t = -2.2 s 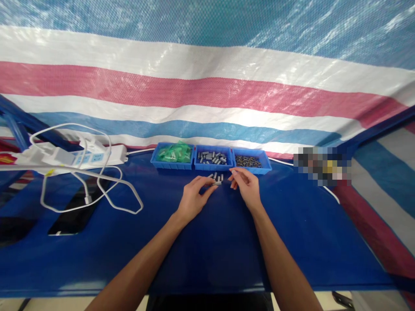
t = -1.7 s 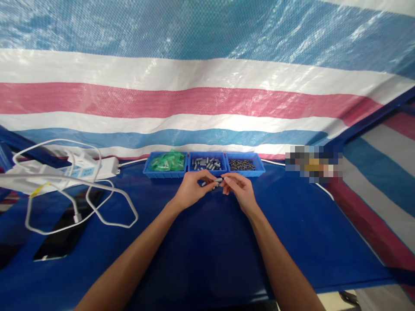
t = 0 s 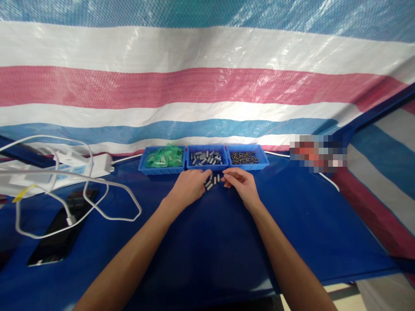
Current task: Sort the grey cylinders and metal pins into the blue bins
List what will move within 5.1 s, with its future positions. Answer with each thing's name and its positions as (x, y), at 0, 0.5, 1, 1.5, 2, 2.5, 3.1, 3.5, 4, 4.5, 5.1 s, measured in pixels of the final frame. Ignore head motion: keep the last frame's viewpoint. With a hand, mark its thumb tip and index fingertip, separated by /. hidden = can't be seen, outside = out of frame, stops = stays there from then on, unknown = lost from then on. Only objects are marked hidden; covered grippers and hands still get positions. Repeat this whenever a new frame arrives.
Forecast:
small grey cylinder: (209, 178) (215, 175) (218, 176) (207, 160) hidden hidden hidden hidden hidden hidden hidden
small grey cylinder: hidden hidden hidden (211, 177) (207, 179) (204, 181) (206, 182) (215, 178) (214, 177) (207, 158) hidden
left hand: (202, 182)/(209, 178) (219, 179)/(218, 177) (219, 174)/(217, 179) (209, 163)/(208, 161) (210, 182)/(222, 184) (196, 184)/(202, 188) (210, 186)/(211, 184) (217, 179)/(215, 179) (218, 176)/(214, 178) (207, 165)/(208, 161) (202, 188)/(207, 188)

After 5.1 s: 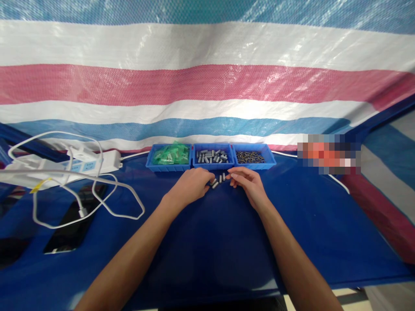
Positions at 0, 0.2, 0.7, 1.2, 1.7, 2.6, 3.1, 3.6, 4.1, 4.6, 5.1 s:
small grey cylinder: (213, 181) (213, 181) (217, 178) (221, 175) (223, 171) (214, 160) hidden hidden hidden hidden hidden
small grey cylinder: (215, 185) (215, 185) (215, 185) (215, 185) (215, 185) (215, 185) (214, 185) (214, 185) (224, 176) stops
left hand: (207, 185)/(212, 186) (208, 182)/(210, 185) (208, 184)/(215, 186) (221, 178)/(228, 176) (225, 171)/(222, 171) (216, 166)/(215, 161) (217, 188)/(218, 185) (211, 187)/(218, 187) (226, 178)/(224, 177) (227, 172)/(219, 178) (224, 171)/(220, 172)

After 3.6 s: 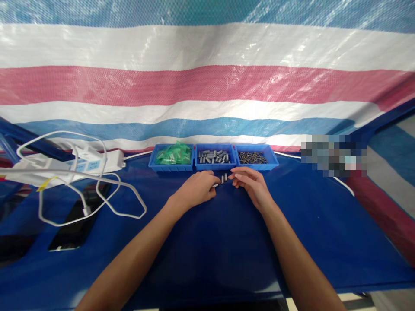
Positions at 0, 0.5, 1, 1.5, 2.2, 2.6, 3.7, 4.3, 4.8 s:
small grey cylinder: (216, 185) (226, 176) (227, 174) (225, 173) hidden hidden hidden hidden hidden
small grey cylinder: (222, 179) (222, 179) (222, 179) (222, 179) (222, 180) (223, 178) (227, 173) (226, 177) (221, 167)
left hand: (213, 188)/(220, 187) (229, 179)/(226, 177) (229, 172)/(221, 178) (226, 172)/(222, 172) (225, 187)/(230, 185) (214, 183)/(220, 185) (229, 174)/(226, 171) (230, 173)/(224, 175) (222, 170)/(220, 167)
right hand: (235, 176)/(232, 171) (235, 177)/(231, 171) (234, 177)/(229, 172) (234, 178)/(230, 172) (241, 172)/(239, 167) (242, 172)/(240, 167) (237, 177)/(233, 171) stops

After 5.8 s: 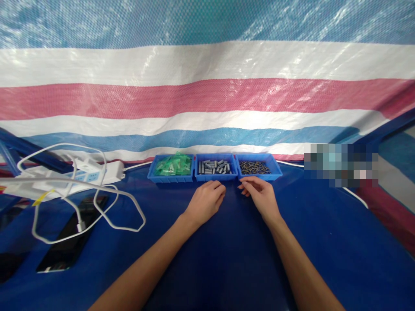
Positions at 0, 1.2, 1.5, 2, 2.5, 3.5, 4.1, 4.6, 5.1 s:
small grey cylinder: hidden (223, 191) (224, 190) (224, 191) (217, 180) hidden hidden hidden hidden
left hand: (223, 194)/(225, 195) (223, 186)/(221, 190) (227, 194)/(220, 188) (225, 189)/(223, 190) (216, 183)/(214, 178) (214, 188)/(211, 198) (216, 190)/(214, 199) (215, 190)/(214, 196) (210, 185)/(220, 174)
right hand: (243, 181)/(240, 181) (227, 196)/(224, 187) (230, 193)/(226, 187) (230, 192)/(226, 187) (232, 189)/(228, 186) (234, 189)/(250, 200) (234, 189)/(246, 200) stops

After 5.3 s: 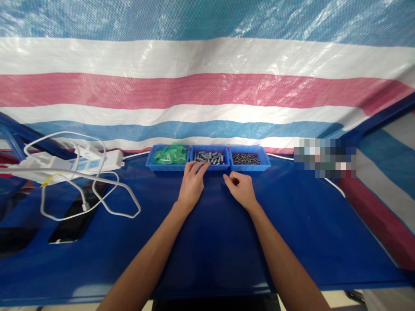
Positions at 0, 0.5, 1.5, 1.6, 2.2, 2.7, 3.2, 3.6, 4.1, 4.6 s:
blue plastic bin: (210, 158) (210, 162) (211, 165) (211, 165) (211, 170) (214, 156) stops
blue plastic bin: (249, 159) (249, 159) (249, 159) (249, 159) (249, 159) (249, 159) (249, 159) (249, 158) (258, 163) (217, 169)
left hand: (201, 172)/(211, 163) (203, 175)/(210, 175) (218, 189)/(225, 182) (218, 189)/(224, 183) (218, 190)/(219, 181) (213, 188)/(215, 183) (219, 203)/(215, 183) (216, 189)/(212, 175) (229, 197)/(225, 179) (217, 182)/(194, 151)
right hand: (225, 176)/(234, 187) (227, 172)/(232, 182) (227, 175)/(231, 179) (227, 175)/(232, 180) (230, 179)/(227, 182) (228, 172)/(229, 173) (224, 152)/(230, 155) (246, 163)/(245, 161) (260, 170)/(264, 171) (233, 189)/(230, 187)

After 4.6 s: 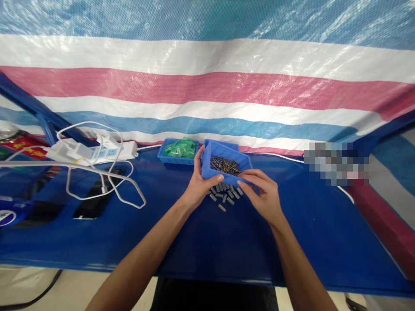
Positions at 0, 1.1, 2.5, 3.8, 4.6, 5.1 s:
blue plastic bin: (226, 163) (222, 168) (263, 162) (256, 159) stops
blue bin of green plastic pieces: (178, 151) (178, 151) (178, 151) (178, 151) (181, 146) (206, 171)
left hand: (226, 175)/(205, 145) (233, 184)/(220, 146) (207, 162)/(215, 159) (188, 172)/(193, 170) (185, 175)/(190, 158) (213, 188)/(204, 164)
right hand: (240, 183)/(237, 181) (239, 177)/(241, 164) (264, 170)/(260, 167) (205, 163)/(199, 155) (191, 168)/(193, 169) (217, 198)/(222, 164)

